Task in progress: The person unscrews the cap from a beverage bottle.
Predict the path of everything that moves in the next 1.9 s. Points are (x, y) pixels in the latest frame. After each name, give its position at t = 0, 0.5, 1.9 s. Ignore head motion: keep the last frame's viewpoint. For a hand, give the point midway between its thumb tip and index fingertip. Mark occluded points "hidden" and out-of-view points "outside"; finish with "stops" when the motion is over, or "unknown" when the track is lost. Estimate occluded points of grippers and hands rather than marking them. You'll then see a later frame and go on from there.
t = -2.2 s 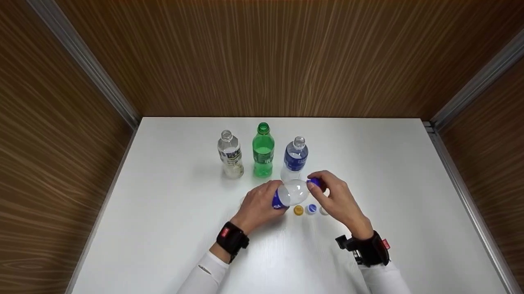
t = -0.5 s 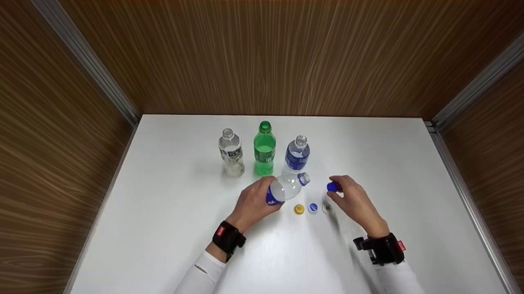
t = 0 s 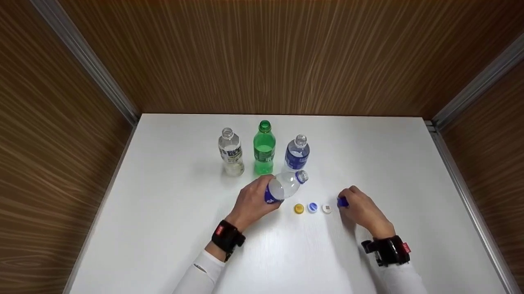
clear plastic bottle with blue label: (274, 192) (272, 189) (271, 179)
left hand: (282, 188) (281, 185) (281, 172)
right hand: (345, 201) (343, 205) (347, 186)

